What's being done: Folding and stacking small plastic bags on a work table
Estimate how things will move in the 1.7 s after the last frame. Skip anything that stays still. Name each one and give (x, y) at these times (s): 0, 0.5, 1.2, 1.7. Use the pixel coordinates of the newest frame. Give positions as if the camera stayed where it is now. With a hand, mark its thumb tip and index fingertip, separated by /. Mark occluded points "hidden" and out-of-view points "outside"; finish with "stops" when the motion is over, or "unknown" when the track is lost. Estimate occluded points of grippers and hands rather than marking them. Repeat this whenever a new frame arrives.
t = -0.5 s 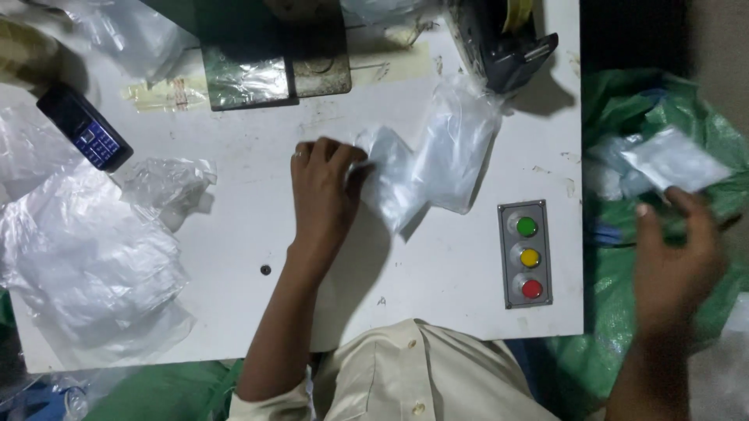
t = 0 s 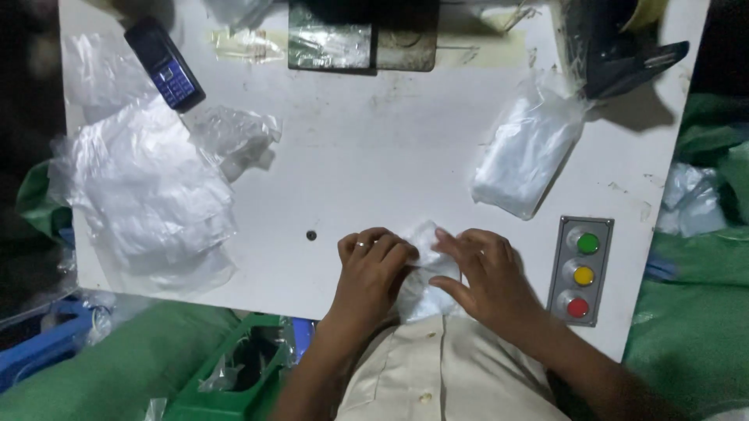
small folded clear plastic packet: (421, 271) (425, 288) (408, 230) (469, 205)
small piece of clear tape: hidden hidden (663, 45) (491, 233)
left hand: (409, 263)/(413, 256) (401, 265)/(403, 256) (412, 258)/(410, 263) (475, 238)/(478, 235)
right hand: (433, 285)/(442, 233) (426, 266)/(435, 261) (681, 46)/(683, 87) (500, 233)/(496, 258)

